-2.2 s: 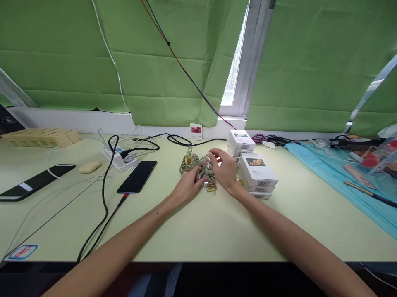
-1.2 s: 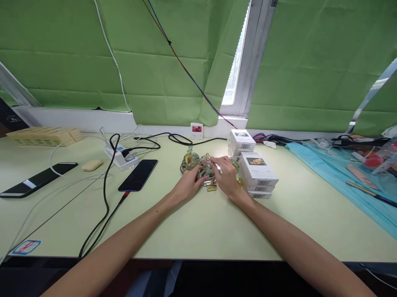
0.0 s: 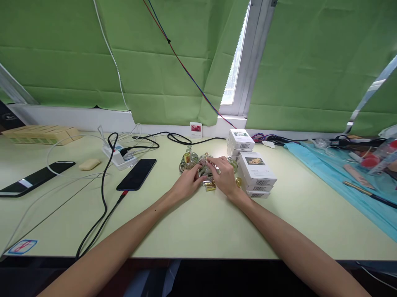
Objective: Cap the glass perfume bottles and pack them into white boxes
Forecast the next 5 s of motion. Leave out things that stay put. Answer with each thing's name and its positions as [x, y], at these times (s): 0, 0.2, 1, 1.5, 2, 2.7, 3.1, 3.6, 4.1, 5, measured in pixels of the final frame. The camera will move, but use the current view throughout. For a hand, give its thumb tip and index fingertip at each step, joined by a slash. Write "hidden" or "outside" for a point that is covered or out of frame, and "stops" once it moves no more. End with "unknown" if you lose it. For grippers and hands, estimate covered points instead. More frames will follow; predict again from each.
right hand: [209, 164]/[204, 161] [209, 163]/[203, 161] [209, 164]/[204, 162] [207, 165]/[205, 165] [207, 165]/[204, 166] [209, 163]/[207, 169] stops

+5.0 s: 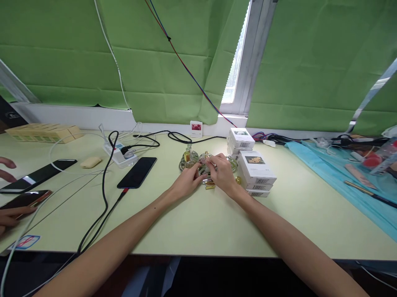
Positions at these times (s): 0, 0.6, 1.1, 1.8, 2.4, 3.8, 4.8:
silver bottle cap: [215, 167] [215, 166] [215, 165] [215, 165] [215, 165] [203, 178] [202, 176]
left hand: [206, 175]/[204, 172] [207, 175]/[204, 172] [207, 175]/[204, 172] [207, 175]/[204, 171] [206, 175]/[204, 171] [203, 183]/[202, 189] [203, 179]/[203, 182]
right hand: [208, 162]/[207, 168] [208, 162]/[205, 162] [208, 163]/[206, 159] [208, 161]/[204, 161] [209, 162]/[204, 161] [209, 178]/[211, 182] [206, 175]/[209, 183]

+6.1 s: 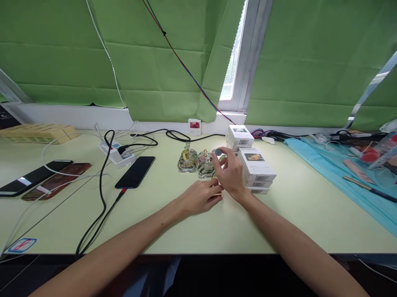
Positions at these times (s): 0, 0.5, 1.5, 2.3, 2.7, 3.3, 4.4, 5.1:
silver bottle cap: [218, 153] [222, 150] [214, 152] [208, 162] [208, 161] [213, 153] [215, 158] [215, 159]
left hand: [221, 196]/[221, 195] [215, 180]/[215, 178] [205, 168]/[204, 160] [201, 170]/[206, 159] [201, 167]/[204, 161] [206, 168]/[203, 159] [205, 172]/[205, 163] [204, 173]/[206, 163]
right hand: [215, 155]/[217, 153] [219, 153]/[220, 149] [211, 156]/[213, 146] [201, 165]/[203, 162] [202, 165]/[203, 162] [215, 155]/[211, 148] [212, 159]/[208, 156] [209, 160]/[207, 154]

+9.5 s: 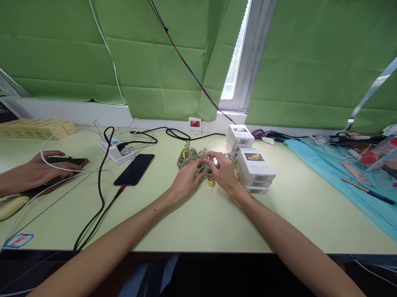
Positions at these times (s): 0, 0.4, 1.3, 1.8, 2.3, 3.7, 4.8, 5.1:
left hand: [205, 173]/[206, 164] [205, 173]/[206, 163] [205, 173]/[207, 164] [205, 173]/[206, 164] [205, 173]/[206, 164] [203, 172]/[204, 162] [197, 165]/[192, 156] [196, 164]/[190, 155]
right hand: [207, 160]/[205, 155] [209, 159]/[204, 155] [207, 159]/[206, 155] [209, 159]/[205, 158] [206, 159]/[208, 161] [210, 155]/[211, 164] [200, 167]/[196, 163] [201, 167]/[197, 161]

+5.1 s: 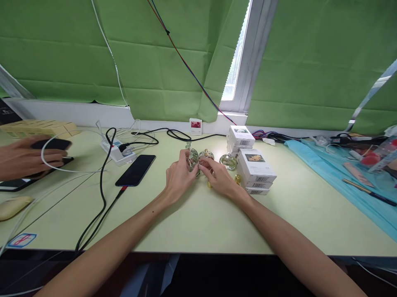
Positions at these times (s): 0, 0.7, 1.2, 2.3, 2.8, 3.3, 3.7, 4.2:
left hand: [197, 164]/[191, 156] [194, 163]/[186, 153] [192, 161]/[187, 152] [211, 183]/[214, 175] [212, 177]/[211, 169] [207, 174]/[204, 154] [207, 173]/[204, 156] [204, 173]/[205, 158]
right hand: [201, 167]/[198, 162] [211, 157]/[209, 159] [221, 152]/[217, 158] [215, 162]/[209, 154] [215, 162]/[207, 154] [213, 163]/[207, 155] [212, 163]/[208, 155] [215, 160]/[209, 157]

